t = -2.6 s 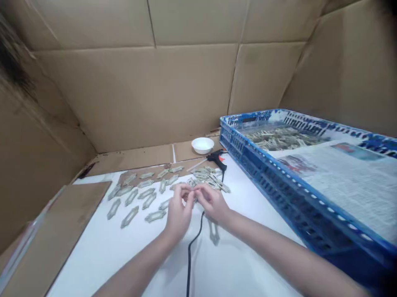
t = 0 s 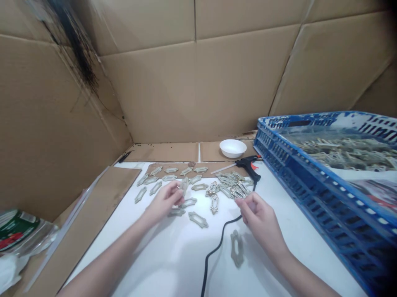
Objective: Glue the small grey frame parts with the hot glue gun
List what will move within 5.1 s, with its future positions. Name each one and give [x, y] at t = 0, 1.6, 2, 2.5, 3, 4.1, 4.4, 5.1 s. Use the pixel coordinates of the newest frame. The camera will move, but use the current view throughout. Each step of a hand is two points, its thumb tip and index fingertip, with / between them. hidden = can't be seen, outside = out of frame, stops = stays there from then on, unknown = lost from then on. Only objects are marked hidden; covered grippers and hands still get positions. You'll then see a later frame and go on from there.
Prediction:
small grey frame part: [183, 188] hidden [177, 224] stops
small grey frame part: [212, 189] [215, 187] [217, 211] [220, 218] [223, 221] [218, 216] [218, 217] [250, 209]
left hand: [184, 192]/[185, 196] [212, 189]/[210, 188] [208, 216]/[208, 223] [212, 225]/[216, 227] [212, 226]/[218, 228] [213, 218]/[211, 225] [212, 217]/[209, 227] [204, 209]/[204, 207]
right hand: [238, 199]/[247, 212] [240, 194]/[245, 200] [229, 208]/[236, 213] [224, 221]/[230, 227] [223, 221]/[230, 211] [223, 216]/[225, 223] [224, 218]/[220, 213] [262, 213]/[260, 209]

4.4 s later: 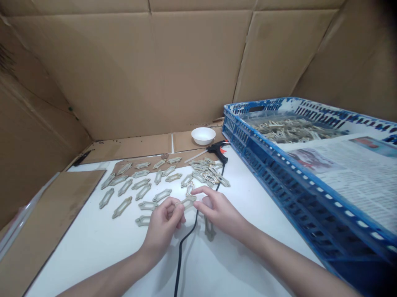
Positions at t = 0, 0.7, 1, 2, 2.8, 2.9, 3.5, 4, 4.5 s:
small grey frame part: [189, 203] [219, 190] [226, 199] hidden [228, 202] stops
small grey frame part: [189, 190] [189, 190] [189, 190] [173, 205] [191, 213] [190, 212] [186, 211] [189, 214] [186, 208]
left hand: [183, 205]/[182, 214] [175, 199]/[176, 197] [181, 203]/[187, 200] [181, 200]/[184, 198] [194, 217]/[199, 209] [193, 216]/[199, 212] [191, 210]/[194, 210] [189, 209]/[189, 212] [192, 211]/[191, 203]
right hand: [195, 203]/[192, 199] [228, 191]/[226, 188] [238, 202]/[234, 197] [204, 206]/[207, 216] [195, 208]/[208, 217] [195, 207]/[204, 217] [194, 207]/[197, 216] [198, 205]/[198, 206] [196, 206]/[199, 209]

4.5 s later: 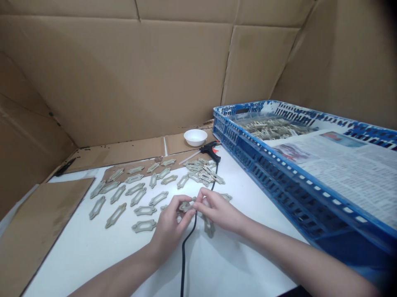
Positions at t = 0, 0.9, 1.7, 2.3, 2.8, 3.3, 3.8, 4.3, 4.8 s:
small grey frame part: [209, 227] [209, 227] [209, 227] [209, 227] [214, 224] [212, 222] [201, 188] [202, 194] [200, 194]
small grey frame part: [187, 206] [189, 205] [189, 200] [202, 197] stops
left hand: [191, 210]/[190, 203] [192, 208]/[193, 202] [186, 201]/[187, 199] [192, 192]/[196, 196] [205, 228]/[218, 222] [205, 221]/[211, 220] [198, 193]/[195, 188] [202, 199]/[205, 190] [202, 198]/[204, 192]
right hand: [195, 204]/[199, 207] [198, 202]/[202, 205] [201, 184]/[210, 190] [228, 157]/[223, 168] [211, 173]/[216, 180] [212, 176]/[209, 182] [207, 186]/[211, 190] [209, 192]/[212, 196] [207, 191]/[218, 192]

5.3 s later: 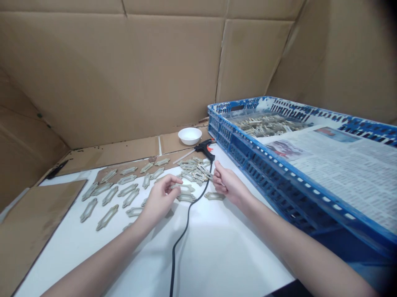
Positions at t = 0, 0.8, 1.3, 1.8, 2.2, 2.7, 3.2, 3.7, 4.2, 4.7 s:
small grey frame part: [176, 191] [180, 207] stops
small grey frame part: hidden hidden [204, 207] [195, 186] [207, 170] [176, 176] [176, 175] [196, 175] [196, 178] [177, 182]
left hand: [180, 188]/[182, 185] [175, 198]/[178, 201] [210, 214]/[205, 215] [196, 183]/[195, 196] [209, 179]/[207, 186] [174, 177]/[173, 181] [173, 178]/[173, 174] [195, 180]/[197, 173] [199, 181]/[200, 176] [172, 178]/[176, 177]
right hand: [214, 161]/[219, 176] [218, 158]/[218, 179] [209, 174]/[210, 192] [197, 184]/[201, 185] [210, 165]/[214, 170] [213, 159]/[219, 167] [204, 170]/[209, 176] [201, 175]/[207, 179] [202, 176]/[214, 181] [215, 156]/[222, 174]

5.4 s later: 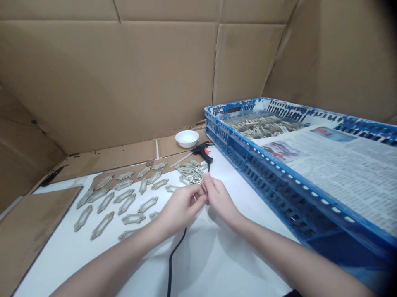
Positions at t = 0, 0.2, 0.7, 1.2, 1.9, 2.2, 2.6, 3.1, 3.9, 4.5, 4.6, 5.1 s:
small grey frame part: hidden hidden hidden [186, 185] [171, 161] [173, 165] [168, 160] [172, 173] hidden hidden hidden hidden
small grey frame part: hidden hidden hidden hidden hidden hidden hidden hidden hidden [181, 162] [181, 162] [168, 164]
left hand: [206, 196]/[203, 204] [193, 183]/[190, 192] [186, 177]/[188, 180] [186, 187]/[186, 185] [172, 167]/[171, 159] [174, 169]/[173, 163] [171, 163]/[171, 159] [167, 174]/[168, 170] [172, 183]/[178, 179] [177, 166]/[183, 165] [178, 166]/[183, 168] [165, 165]/[165, 168]
right hand: [204, 173]/[206, 191] [196, 179]/[200, 186] [198, 178]/[202, 183] [197, 173]/[202, 178] [178, 158]/[183, 163] [181, 160]/[186, 164] [176, 158]/[190, 159] [221, 117]/[226, 121] [219, 108]/[224, 119] [215, 114]/[216, 113] [216, 112]/[221, 115] [171, 165]/[177, 169]

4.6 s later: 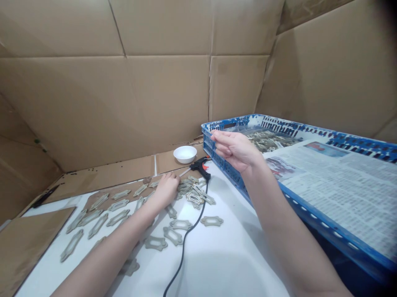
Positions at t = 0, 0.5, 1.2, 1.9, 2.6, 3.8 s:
small grey frame part: [179, 179] [165, 183] [166, 183] [167, 182] [169, 183] [180, 207]
left hand: [175, 183]/[181, 185] [162, 184]/[162, 186] [170, 188]/[167, 191] [168, 188]/[167, 190] [167, 188]/[169, 191] [182, 212]/[181, 212]
right hand: [210, 134]/[215, 136] [168, 184]/[174, 188] [172, 187]/[174, 194] [176, 186]/[175, 185] [174, 184]/[178, 182] [199, 144]/[206, 152]

